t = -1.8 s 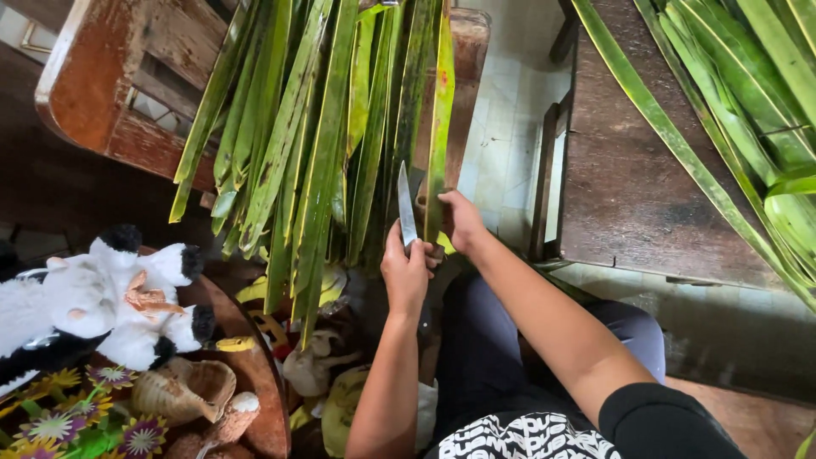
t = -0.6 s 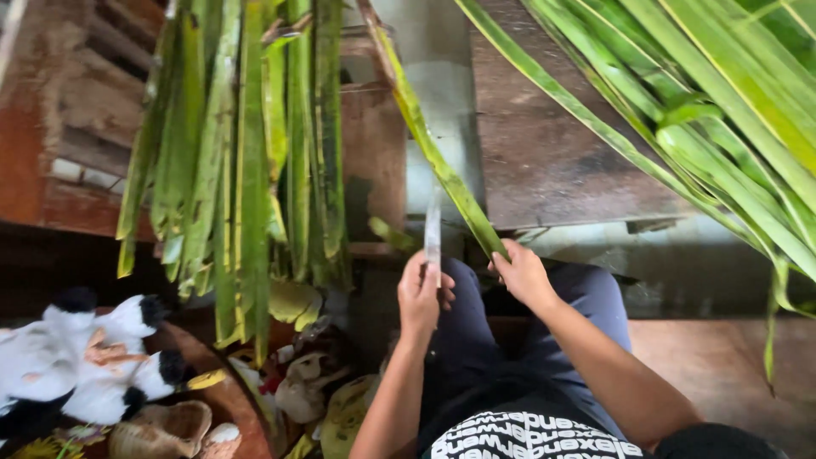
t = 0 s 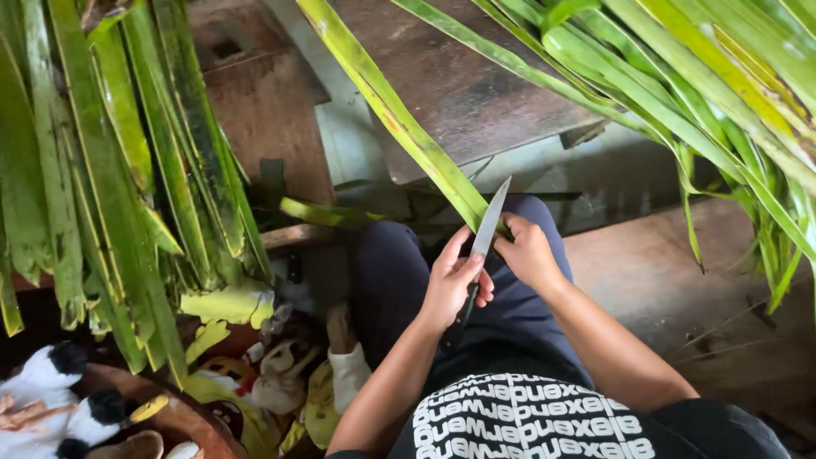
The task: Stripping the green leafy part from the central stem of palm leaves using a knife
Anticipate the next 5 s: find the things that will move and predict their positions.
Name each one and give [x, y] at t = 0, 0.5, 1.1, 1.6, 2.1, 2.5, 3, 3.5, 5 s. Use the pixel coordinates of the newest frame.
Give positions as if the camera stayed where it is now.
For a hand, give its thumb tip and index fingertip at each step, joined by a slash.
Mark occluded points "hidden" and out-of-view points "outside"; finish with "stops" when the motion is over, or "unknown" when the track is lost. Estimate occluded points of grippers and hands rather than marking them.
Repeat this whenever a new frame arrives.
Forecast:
yellow-green palm leaf with brown tip: [398, 121] [398, 143] [408, 135] [418, 148] [415, 156] [417, 158] [415, 159] [416, 169] [421, 164]
left hand: [479, 255]/[471, 225] [479, 265]/[476, 228] [470, 269]/[477, 239] [475, 267]/[480, 237] [482, 265]/[482, 236] [484, 264]/[483, 236] [484, 262]/[483, 234] [473, 256]/[470, 227] [472, 259]/[470, 224]
right hand: [493, 240]/[492, 224] [491, 252]/[490, 251] [493, 251]/[493, 252] [494, 254]/[499, 261] [505, 252]/[508, 265] [509, 256]/[512, 270] [507, 257]/[512, 272] [507, 266]/[515, 283] [514, 262]/[493, 249]

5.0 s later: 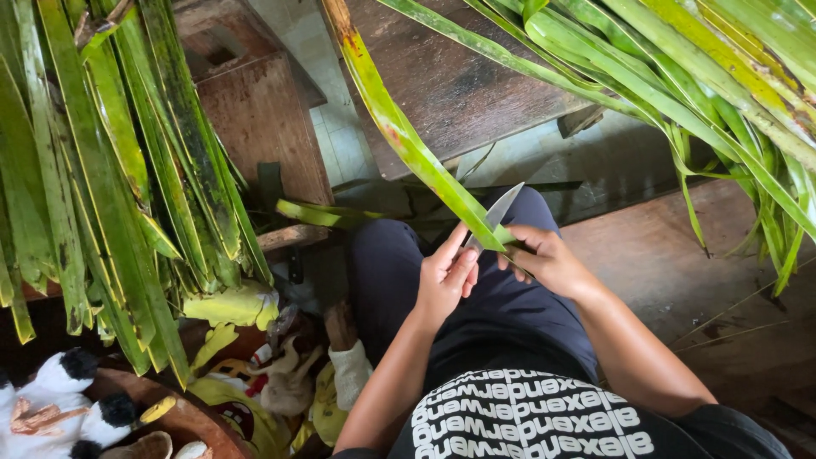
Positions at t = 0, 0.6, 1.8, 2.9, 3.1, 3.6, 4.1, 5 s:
black-handled knife: [477, 238] [469, 230] [474, 237] [449, 218] [448, 219] [451, 221] [455, 222] [448, 218]
yellow-green palm leaf with brown tip: [418, 158] [420, 160] [442, 180] [436, 180] [434, 181] [444, 188] [450, 194] [456, 204]
left hand: [471, 252]/[468, 217] [465, 245]/[457, 210] [473, 251]/[472, 224] [449, 223]/[439, 199] [451, 225]/[442, 200] [453, 223]/[445, 198] [458, 225]/[447, 201] [450, 220]/[438, 196]
right hand: [514, 254]/[493, 241] [520, 261]/[497, 251] [491, 244]/[483, 230] [463, 232]/[452, 211] [463, 223]/[455, 211] [481, 230]/[471, 219] [478, 234]/[469, 220] [481, 245]/[475, 234]

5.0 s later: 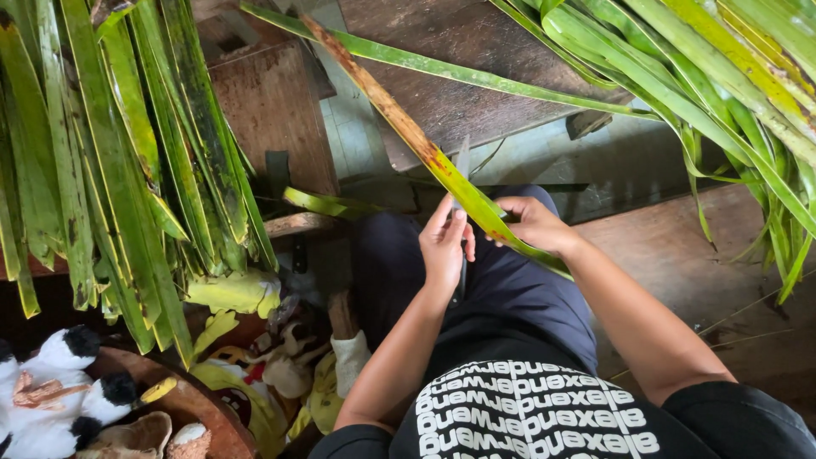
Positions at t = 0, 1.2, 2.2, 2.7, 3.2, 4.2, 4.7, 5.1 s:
black-handled knife: [460, 212] [449, 210] [447, 199] [436, 211] [441, 215] [468, 224] [458, 218] [466, 220]
yellow-green palm leaf with brown tip: [469, 198] [479, 215] [477, 216] [469, 222] [474, 226] [492, 231] [494, 236] [498, 240]
long green palm leaf: [459, 74] [459, 74] [453, 95] [472, 56] [539, 70] stops
left hand: [462, 214]/[451, 189] [450, 210]/[437, 186] [449, 211]/[437, 187] [440, 221]/[429, 196] [445, 222]/[431, 202] [468, 235]/[462, 208] [460, 230]/[453, 202] [468, 232]/[460, 204]
right hand: [492, 240]/[487, 228] [503, 248]/[490, 239] [474, 133]/[463, 115] [474, 96]/[497, 61] [470, 138]/[465, 139] [488, 234]/[488, 225] [504, 245]/[500, 239] [487, 236]/[481, 228]

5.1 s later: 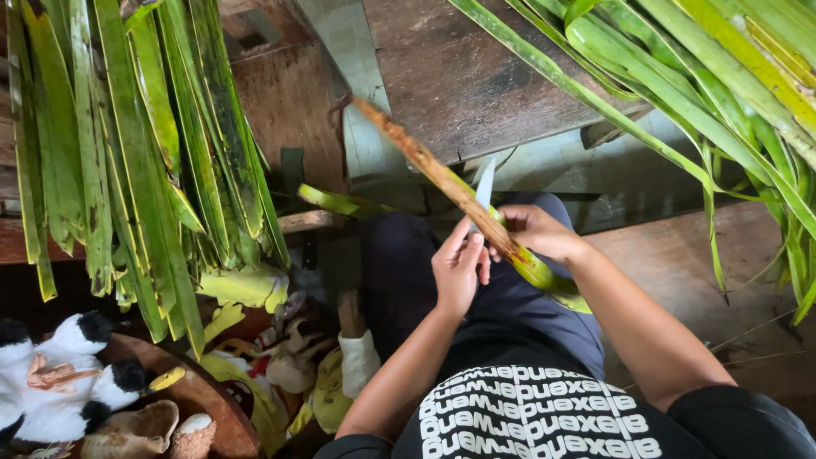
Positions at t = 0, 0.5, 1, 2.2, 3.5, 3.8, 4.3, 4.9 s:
black-handled knife: [477, 227] [473, 224] [474, 223] [473, 218] [468, 216] [462, 215] stops
left hand: [478, 239]/[471, 210] [474, 237]/[467, 211] [477, 235]/[469, 206] [474, 231]/[466, 204] [468, 228]/[458, 199] [463, 225]/[452, 198] [453, 224]/[440, 198] [459, 226]/[444, 200]
right hand: [497, 243]/[492, 235] [504, 247]/[501, 242] [501, 243]/[495, 232] [498, 232]/[491, 221] [496, 231]/[489, 230] [500, 231]/[491, 227] [500, 239]/[490, 235] [487, 226]/[483, 224]

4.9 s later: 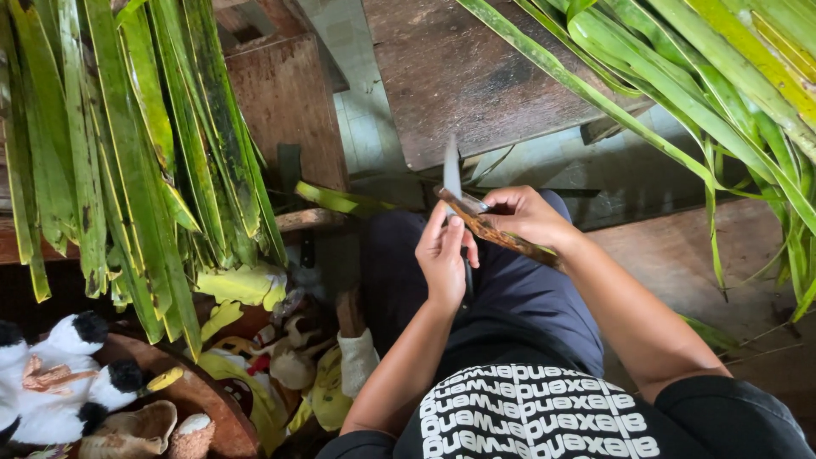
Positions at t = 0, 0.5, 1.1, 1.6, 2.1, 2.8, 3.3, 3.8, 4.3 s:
black-handled knife: [455, 214] [445, 227] [462, 255] [448, 254] [446, 223] [445, 222] [456, 223] [492, 236] [444, 218]
yellow-green palm leaf with brown tip: [516, 242] [526, 240] [516, 236] [515, 239] [512, 240] [483, 222] [470, 211] [466, 192] [455, 201]
left hand: [456, 222]/[441, 196] [444, 222]/[423, 208] [460, 245]/[432, 227] [449, 251]/[425, 237] [449, 225]/[425, 192] [449, 231]/[435, 198] [461, 236]/[451, 199] [493, 250]/[486, 209] [448, 227]/[436, 186]
right hand: [484, 221]/[480, 219] [486, 214]/[486, 212] [470, 213]/[470, 212] [473, 205]/[474, 207] [499, 238]/[493, 235] [509, 250]/[505, 249] [510, 250]/[511, 251] [507, 243]/[508, 244] [517, 253]/[516, 254]

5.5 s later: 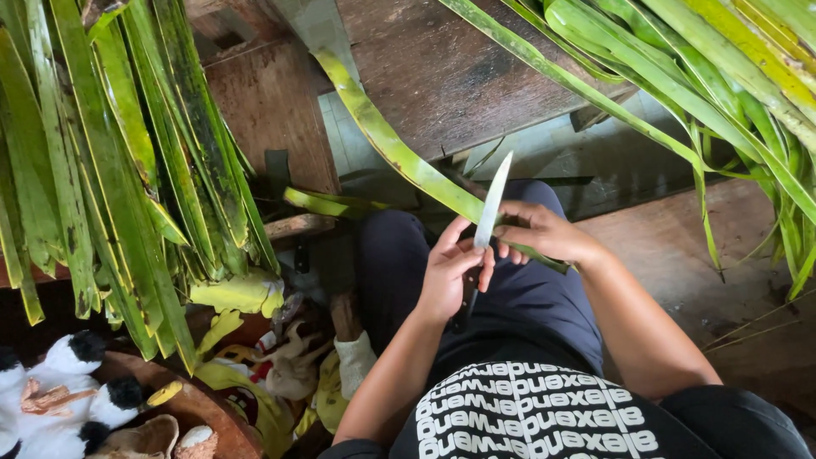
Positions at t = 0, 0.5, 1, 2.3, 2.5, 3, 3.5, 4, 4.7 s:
black-handled knife: [483, 240] [467, 227] [491, 246] [488, 250] [488, 250] [485, 250] [482, 249] [480, 249] [467, 230]
yellow-green palm leaf with brown tip: [440, 187] [426, 184] [426, 182] [425, 186] [425, 186] [424, 184] [424, 183] [423, 182] [429, 176]
left hand: [481, 251]/[475, 205] [467, 243]/[458, 196] [488, 259]/[477, 211] [486, 249]/[479, 214] [485, 248]/[480, 215] [482, 246]/[480, 215] [479, 246]/[479, 217] [482, 246]/[481, 212] [468, 238]/[460, 205]
right hand: [498, 232]/[492, 231] [491, 233]/[489, 238] [512, 229]/[510, 227] [508, 228]/[510, 230] [508, 229]/[512, 230] [507, 229]/[508, 230] [504, 230]/[500, 227] stops

